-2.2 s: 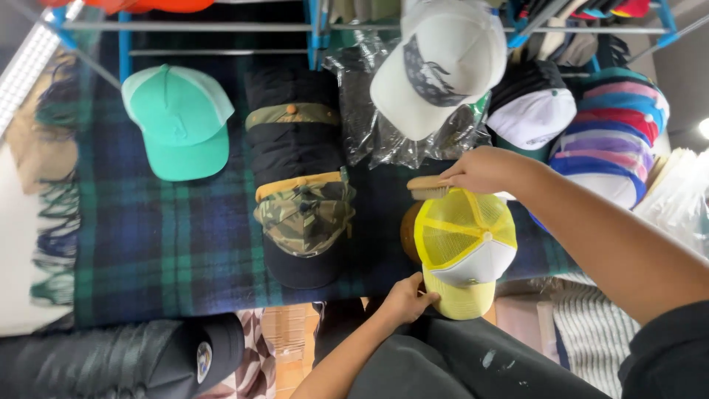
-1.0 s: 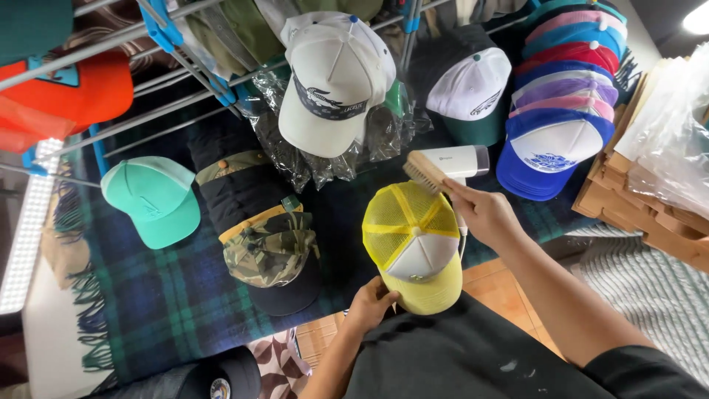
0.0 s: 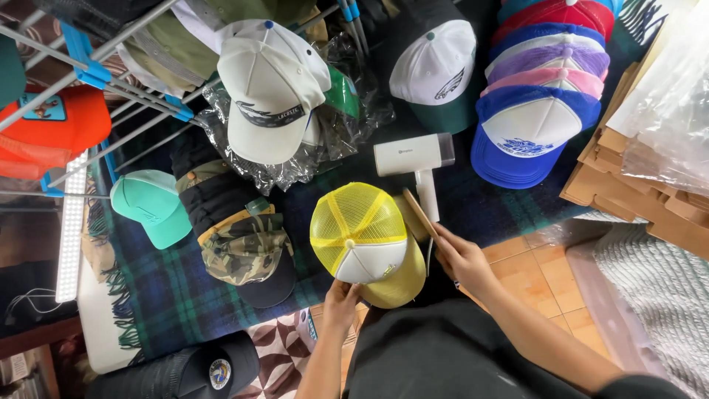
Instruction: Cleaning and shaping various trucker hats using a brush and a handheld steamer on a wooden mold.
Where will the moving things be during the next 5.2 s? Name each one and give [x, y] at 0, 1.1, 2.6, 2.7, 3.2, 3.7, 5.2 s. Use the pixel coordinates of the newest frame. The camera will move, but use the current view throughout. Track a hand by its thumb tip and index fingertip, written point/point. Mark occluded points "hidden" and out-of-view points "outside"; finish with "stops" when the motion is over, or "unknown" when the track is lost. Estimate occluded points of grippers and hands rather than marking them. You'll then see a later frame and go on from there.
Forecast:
wooden hand brush: [422, 221] [433, 339] [463, 356] [441, 351] [422, 242] [425, 283] [413, 322]
left hand: [359, 282]/[357, 271] [336, 265]/[338, 262] [368, 237]/[379, 207] stops
right hand: [440, 241]/[432, 225] [430, 369]/[439, 351] [443, 372]/[450, 358] [425, 378]/[437, 361] [414, 273]/[426, 252] [415, 308]/[427, 290] [412, 353]/[416, 344]

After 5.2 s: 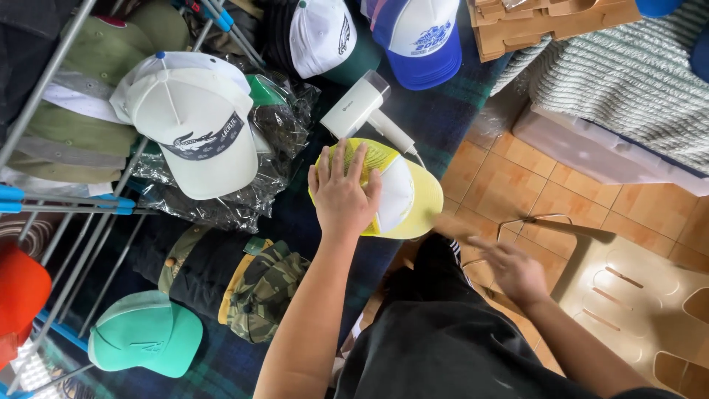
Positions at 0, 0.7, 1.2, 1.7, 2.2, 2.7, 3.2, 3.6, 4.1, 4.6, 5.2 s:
wooden hand brush: [462, 233] [430, 178] [403, 148] [441, 278] [428, 232] [426, 236] [394, 245] [482, 234] [474, 203] [416, 163] [410, 133]
right hand: [482, 256]/[478, 247] [443, 206]/[441, 183] [420, 171]/[414, 151] [452, 310]/[448, 286] [428, 258]/[432, 230] [433, 263]/[434, 236] [425, 250]/[417, 250] [502, 255]/[500, 238] [480, 225]/[481, 206] [428, 194]/[425, 170] [425, 156]/[424, 135]

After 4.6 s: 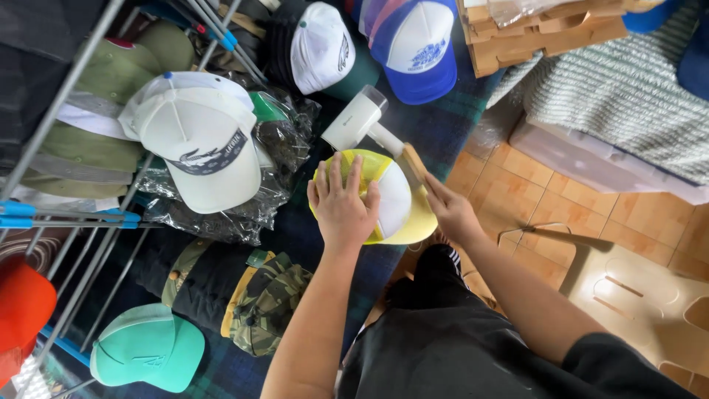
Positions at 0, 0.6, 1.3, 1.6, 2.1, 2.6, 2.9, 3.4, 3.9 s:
yellow and white trucker cap: [379, 197] [383, 190] [384, 192] [380, 201] [390, 192] [467, 223] [449, 238] [396, 195] [464, 177]
wooden hand brush: [418, 170] [411, 140] [421, 120] stops
left hand: [373, 184]/[358, 158] [375, 179]/[358, 159] [347, 157]/[334, 148] [334, 228]/[325, 226] [396, 239]/[320, 226] [423, 269]/[415, 263] [405, 264]/[399, 256] [376, 241]/[350, 231] [455, 229]/[450, 223]
right hand: [430, 199]/[427, 176] [426, 162]/[425, 142] [414, 150]/[398, 141] [403, 166]/[377, 149] [407, 135]/[383, 125] [471, 145]/[456, 149] [462, 172]/[455, 171] [422, 137]/[412, 140] [440, 125]/[429, 136]

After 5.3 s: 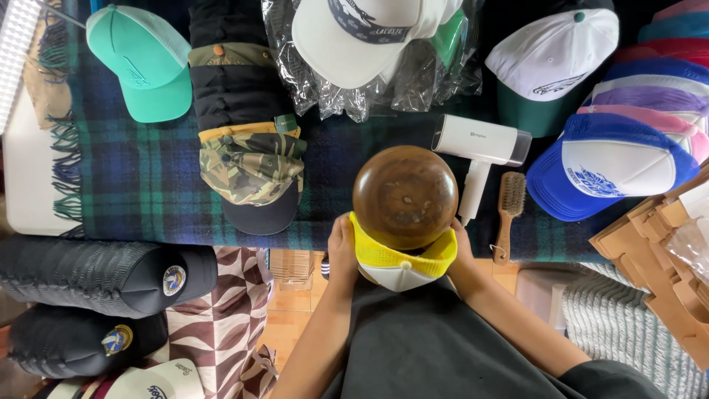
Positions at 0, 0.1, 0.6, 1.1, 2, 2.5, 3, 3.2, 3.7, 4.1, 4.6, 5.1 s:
yellow and white trucker cap: [403, 264] [389, 266] [384, 267] [406, 246] [344, 293] [236, 221] [148, 156] [107, 108] [143, 80] [145, 72] stops
left hand: [341, 218]/[359, 215] [327, 207]/[346, 200] [332, 196]/[354, 191] [337, 211]/[361, 219] [261, 244]/[297, 239] [126, 203]/[174, 219] [108, 198]/[123, 182] [85, 146]/[95, 134] [130, 113]/[136, 114] [119, 137]/[125, 131] [357, 195]/[370, 193] [560, 197]/[549, 173]
right hand: [442, 217]/[440, 218] [449, 208]/[444, 209] [446, 210]/[436, 213] [448, 231]/[436, 228] [409, 234]/[388, 240] [297, 157]/[286, 162] [204, 117]/[204, 123] [137, 103]/[170, 81] [155, 110]/[184, 81] [164, 127]/[170, 106] [440, 219]/[440, 202] [575, 230]/[583, 224]

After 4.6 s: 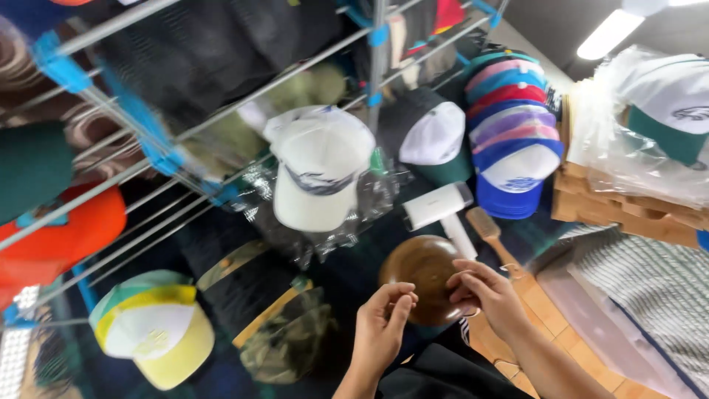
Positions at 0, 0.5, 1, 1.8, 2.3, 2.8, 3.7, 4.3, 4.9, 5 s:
wooden hand brush: [492, 238] [492, 238] [492, 238] [492, 238] [492, 238] [492, 238] [492, 238] [490, 237] [436, 233] [412, 224]
blue and white trucker cap: [515, 177] [515, 177] [517, 182] [485, 287] [425, 294] [431, 290] [440, 291] [462, 277] stops
left hand: [406, 298]/[413, 291] [516, 210]/[496, 200] [503, 201]/[483, 199] [440, 265]/[430, 255] [385, 324]/[378, 323] [432, 336]/[421, 334] [395, 315]/[386, 293] [425, 270]/[407, 257] stops
right hand: [465, 277]/[454, 265] [543, 223]/[543, 216] [544, 216]/[540, 210] [491, 253]/[474, 250] [430, 223]/[430, 217] [475, 271]/[468, 263] [479, 251]/[463, 238] [506, 265]/[502, 255] [457, 242]/[458, 256] [437, 224]/[425, 226]

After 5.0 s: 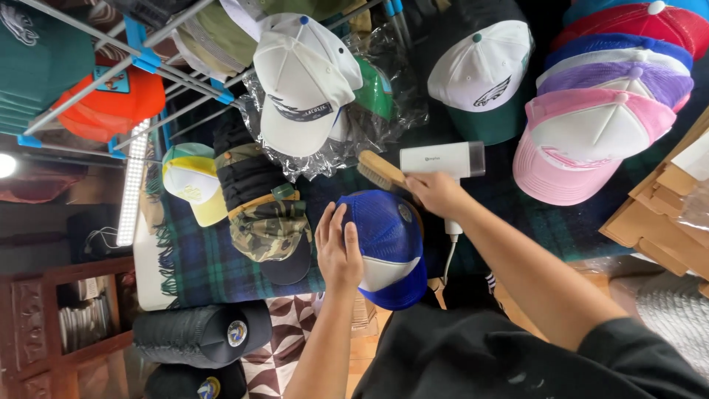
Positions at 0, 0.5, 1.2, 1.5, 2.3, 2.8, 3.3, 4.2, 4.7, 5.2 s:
wooden hand brush: [387, 174] [468, 303] [425, 230] [387, 185] [337, 195] [322, 246] [319, 206] [380, 229] [422, 296] [436, 213]
blue and white trucker cap: [381, 248] [368, 248] [351, 259] [344, 258] [348, 253] [387, 254] [382, 241] [390, 244] [387, 241] [385, 238]
left hand: [348, 226]/[343, 207] [346, 226]/[341, 207] [330, 250]/[324, 225] [338, 269]/[320, 239] [339, 284]/[331, 253] [363, 283]/[366, 271] [360, 288]/[363, 277] [362, 288]/[364, 282] stops
right hand: [409, 184]/[403, 180] [489, 310]/[476, 294] [444, 262]/[437, 235] [404, 215]/[404, 195] [341, 208]/[348, 196] [324, 247]/[338, 244] [313, 205]/[325, 200] [407, 260]/[396, 243] [433, 319]/[436, 298] [441, 244]/[442, 227]

